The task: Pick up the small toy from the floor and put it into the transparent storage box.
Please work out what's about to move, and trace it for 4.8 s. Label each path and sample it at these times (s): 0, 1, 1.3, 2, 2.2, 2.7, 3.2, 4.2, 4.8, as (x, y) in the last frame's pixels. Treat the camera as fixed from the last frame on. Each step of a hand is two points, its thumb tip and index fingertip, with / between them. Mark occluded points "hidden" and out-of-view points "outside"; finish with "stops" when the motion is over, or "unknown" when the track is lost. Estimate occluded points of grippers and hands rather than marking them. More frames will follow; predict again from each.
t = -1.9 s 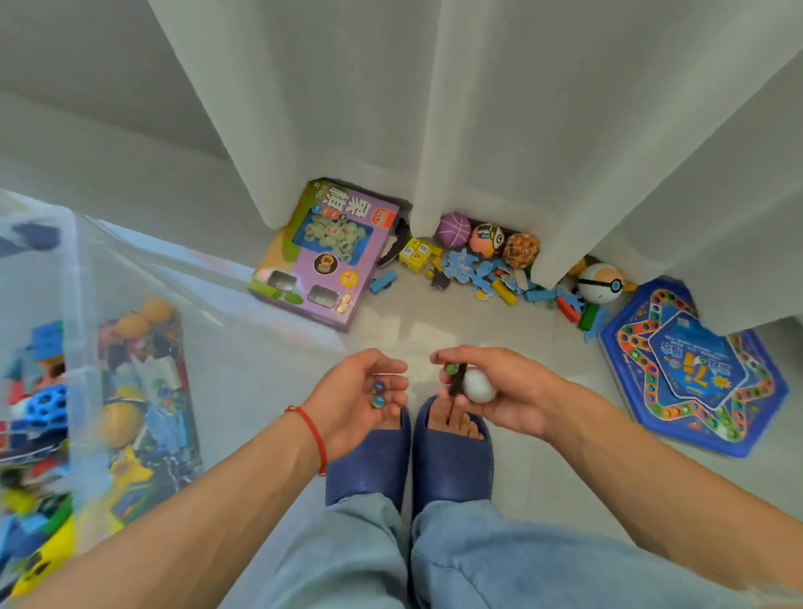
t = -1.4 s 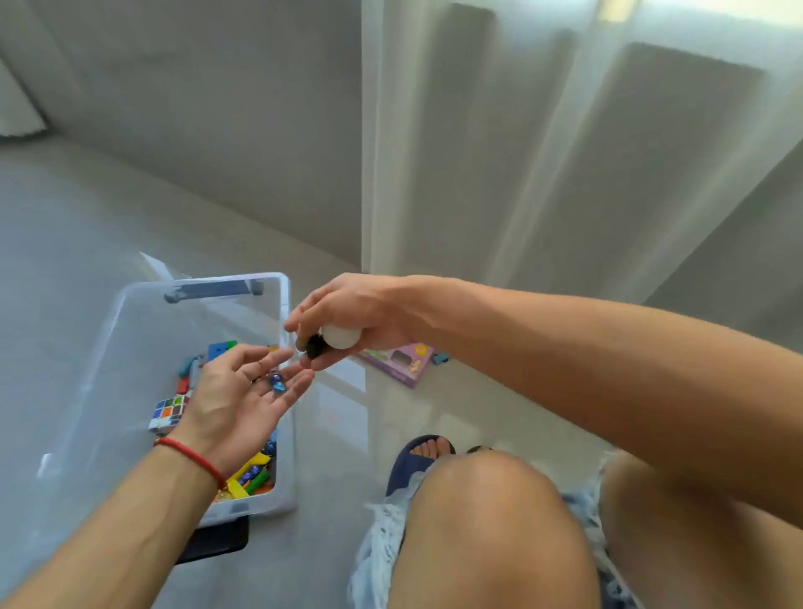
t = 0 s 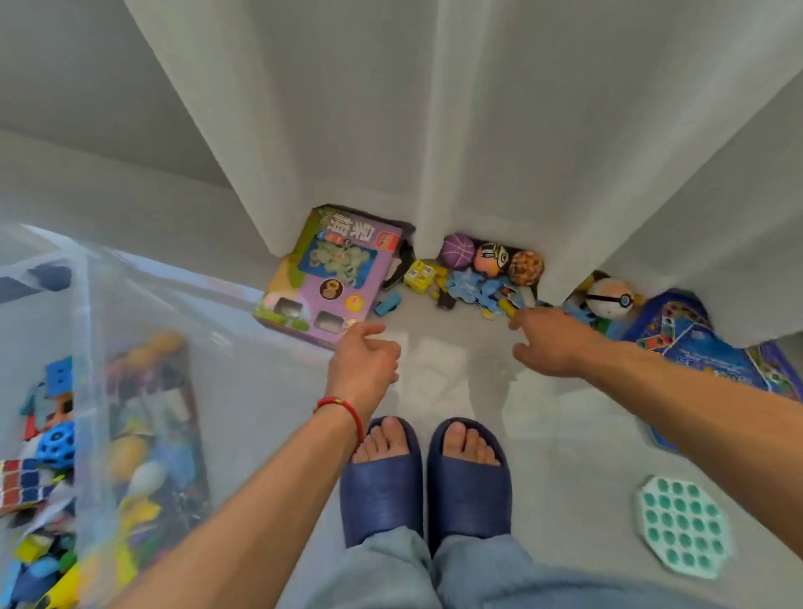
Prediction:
purple ball: (458, 250) (470, 249) (387, 334) outside (10, 501) (140, 508) stops
orange Halloween ball: (491, 259) (492, 308) (497, 312) outside (44, 425) stops
orange patterned ball: (526, 266) (526, 266) (526, 266) (526, 266) (526, 266) (526, 266) (532, 264) (430, 313) outside
white and orange Poke Ball: (610, 298) (610, 298) (610, 298) (610, 298) (610, 298) (610, 298) (607, 295) (527, 359) outside
left hand: (392, 348)/(386, 329) (458, 260)/(467, 237) (396, 309)/(394, 319) outside outside (456, 294)/(471, 299) (519, 287)/(525, 261) (449, 313)/(427, 295) outside
right hand: (515, 345)/(517, 326) (484, 310)/(507, 289) (496, 290)/(483, 301) outside (96, 403)/(108, 402) (532, 321)/(539, 321) (593, 319)/(625, 290) (498, 378)/(531, 328) outside

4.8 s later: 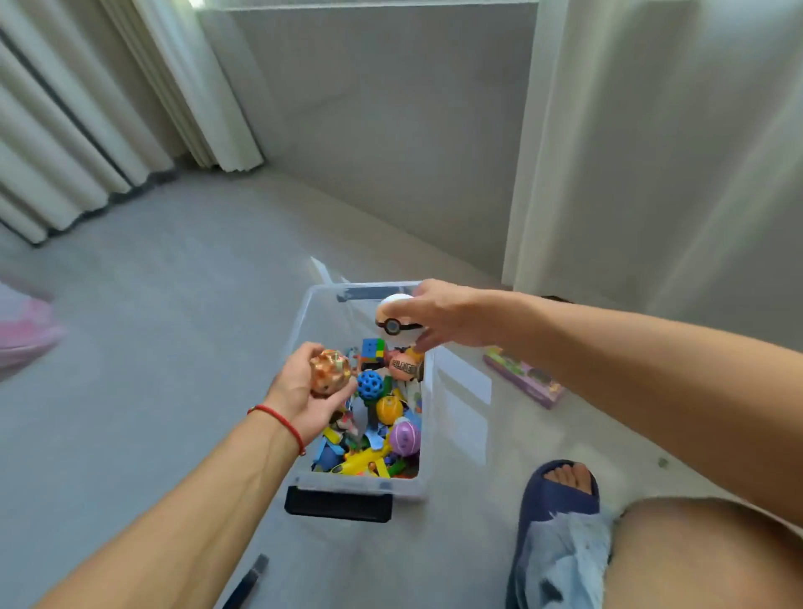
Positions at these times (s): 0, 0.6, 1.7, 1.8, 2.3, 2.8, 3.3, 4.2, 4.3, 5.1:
orange patterned ball: (330, 370) (350, 366) stops
white and orange Poke Ball: (398, 315) (346, 344) stops
red block: (784, 466) (784, 466) (784, 466) (776, 464) (718, 479) (726, 488) (685, 440) (666, 475) (670, 480) (670, 482)
green marble: (662, 463) (662, 463) hidden hidden (689, 467) hidden hidden hidden hidden (658, 475)
green block: outside outside hidden hidden hidden hidden (769, 473) (751, 499) (751, 499) (740, 493)
small bunch of blue puzzle pieces: hidden hidden (784, 457) (784, 457) (784, 457) (784, 457) (747, 475) (789, 556) (791, 559) (745, 507)
left hand: (331, 346)/(340, 356) (495, 355)/(495, 353) (649, 443)/(652, 439) (669, 446)/(671, 440) (687, 463)/(695, 460) (717, 495)/(711, 469) (692, 433)/(687, 441) (683, 470)/(705, 473) (687, 477)/(706, 475) (667, 452)/(686, 468)
right hand: (382, 314)/(397, 317) (606, 370)/(596, 369) (779, 473)/outside (774, 460)/outside (740, 500)/(754, 496) (781, 483)/(784, 461) (732, 471)/(760, 468) (774, 541)/(798, 559) (777, 547)/outside (734, 506)/(754, 511)

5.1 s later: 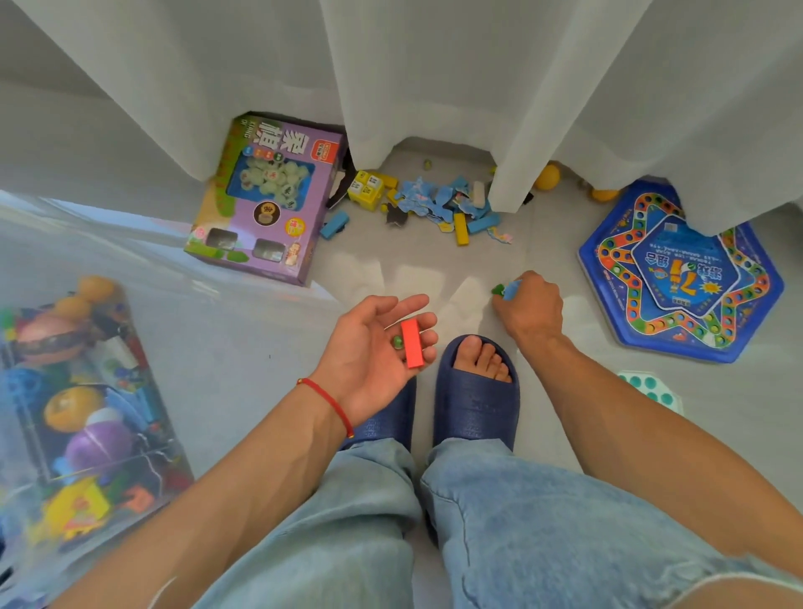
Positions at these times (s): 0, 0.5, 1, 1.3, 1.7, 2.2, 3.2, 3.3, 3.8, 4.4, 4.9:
red block: (412, 343) (149, 398) outside outside (36, 513) stops
green marble: (398, 342) (59, 446) hidden hidden hidden hidden hidden hidden hidden hidden hidden
green block: (498, 290) (195, 317) hidden hidden hidden hidden hidden hidden hidden hidden hidden
small bunch of blue puzzle pieces: (512, 289) (329, 269) outside outside hidden hidden hidden hidden hidden hidden hidden
orange ping-pong ball: (547, 177) (547, 177) (547, 177) (547, 177) (547, 177) (547, 177) (547, 177) (547, 177) (537, 195) (527, 225) (402, 278)
orange ping-pong ball: (604, 193) (604, 193) (604, 193) (604, 193) (604, 193) hidden hidden hidden hidden (532, 245) (467, 281)
left hand: (403, 304)/(434, 305) (16, 405)/(83, 365) outside outside outside (385, 269)/(392, 264) (505, 201)/(521, 121) (499, 205)/(512, 129) (481, 223)/(485, 165) (458, 246)/(458, 216) (409, 249)/(418, 249)
right hand: (501, 296)/(518, 290) (238, 260)/(265, 278) outside outside outside (536, 266)/(549, 266) (575, 201)/(582, 191) (571, 209)/(572, 204) (553, 207)/(553, 191) (518, 226)/(528, 210) (445, 275)/(439, 252)

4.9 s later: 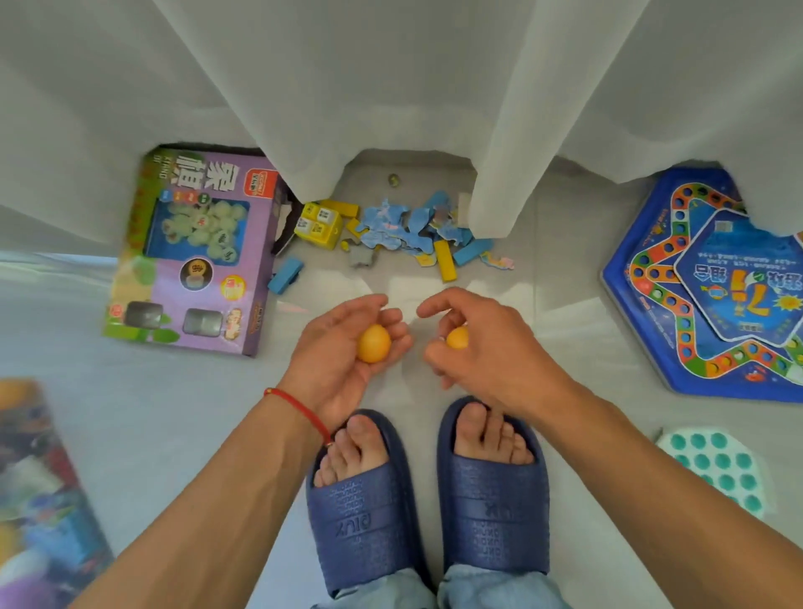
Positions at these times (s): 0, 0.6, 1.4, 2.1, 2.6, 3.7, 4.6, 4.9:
orange ping-pong ball: (373, 343) (186, 492) outside outside stops
orange ping-pong ball: (458, 338) (469, 332) outside outside stops
yellow cube toy: (317, 224) (300, 215) outside outside stops
bunch of blue puzzle pieces: hidden hidden hidden hidden hidden (410, 244) (426, 246) (427, 252)
bunch of dark-backed puzzle pieces: (383, 225) (383, 225) (383, 225) (383, 225) (379, 223) (429, 275) (466, 232) (510, 258)
left hand: (377, 307)/(390, 302) (320, 224)/(283, 213) unknown
right hand: (425, 344)/(414, 311) (433, 311)/(412, 315) unknown

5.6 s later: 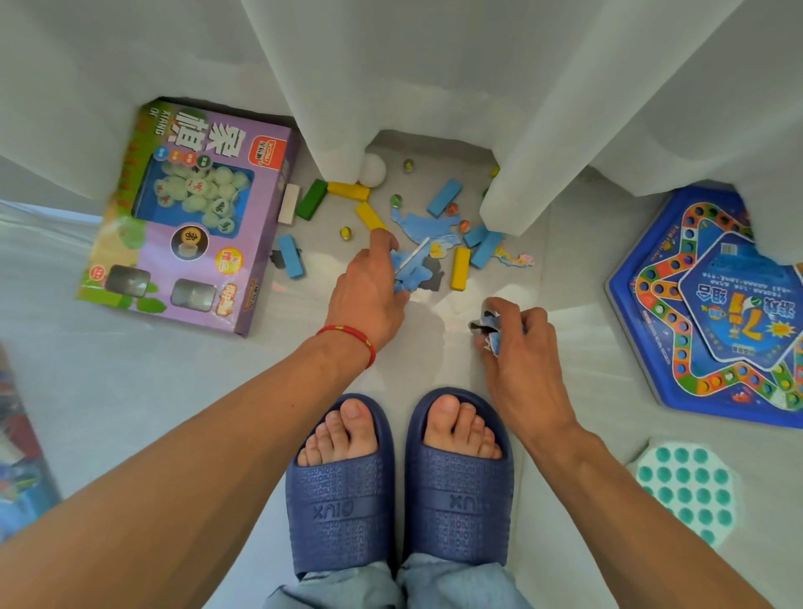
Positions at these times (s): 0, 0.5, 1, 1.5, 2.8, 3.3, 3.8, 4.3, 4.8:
bunch of blue puzzle pieces: (410, 266) (391, 302) outside hidden hidden hidden hidden hidden hidden
bunch of dark-backed puzzle pieces: (488, 330) (487, 331) outside hidden hidden hidden hidden hidden hidden
blue block: (291, 256) (291, 256) hidden hidden hidden hidden hidden hidden (352, 337)
yellow block: (370, 219) (370, 219) hidden hidden hidden (366, 227) (380, 276) (404, 300) (362, 285)
yellow marble: (345, 234) (345, 234) (345, 234) (345, 234) (345, 234) (363, 248) (382, 264) (405, 282) hidden
left hand: (404, 286)/(392, 247) (396, 321)/(379, 310) outside unknown
right hand: (487, 339)/(490, 302) (486, 349)/(491, 326) (17, 585)/outside unknown

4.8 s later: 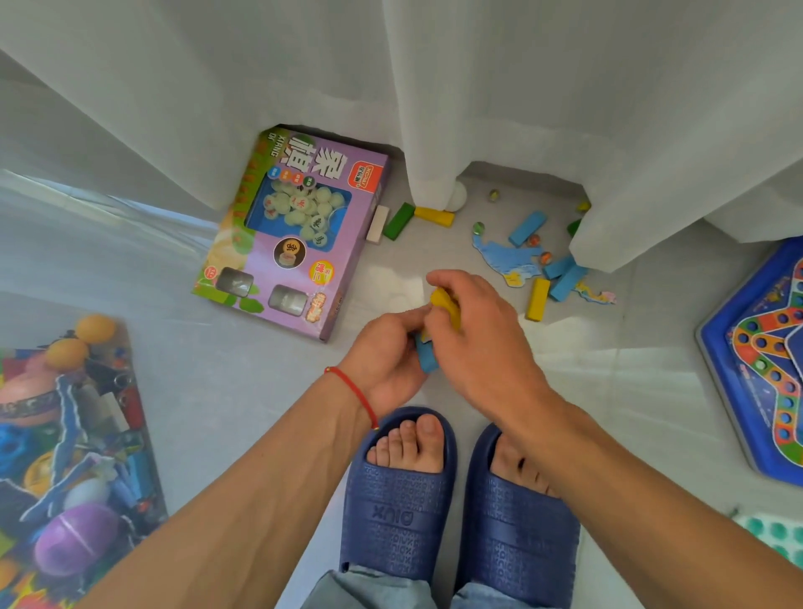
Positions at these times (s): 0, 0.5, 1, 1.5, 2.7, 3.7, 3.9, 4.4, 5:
blue block: (427, 355) (403, 335) (391, 352) (386, 384) outside hidden hidden hidden hidden
yellow block: (445, 308) (403, 306) (385, 322) (380, 353) hidden hidden hidden hidden hidden
yellow block: (434, 216) (434, 215) (419, 270) (446, 237) hidden hidden hidden hidden hidden
white ping-pong ball: (457, 195) hidden hidden hidden outside hidden hidden hidden hidden
blue block: (567, 281) (567, 281) (567, 281) (567, 281) (567, 281) (567, 281) (563, 284) (555, 289) (580, 327)
left hand: (435, 313)/(460, 313) (408, 257)/(415, 283) (388, 275)/(398, 300) (380, 310)/(398, 329) outside (484, 338)/(505, 300) (506, 289)/(523, 251) (501, 240)/(516, 195) (463, 267)/(473, 271)
right hand: (438, 306)/(429, 271) (448, 224)/(468, 186) (453, 281)/(433, 258) (460, 248)/(456, 241) outside (627, 294)/(608, 218) (584, 270)/(568, 199) (575, 235)/(579, 212) (597, 324)/(599, 288)

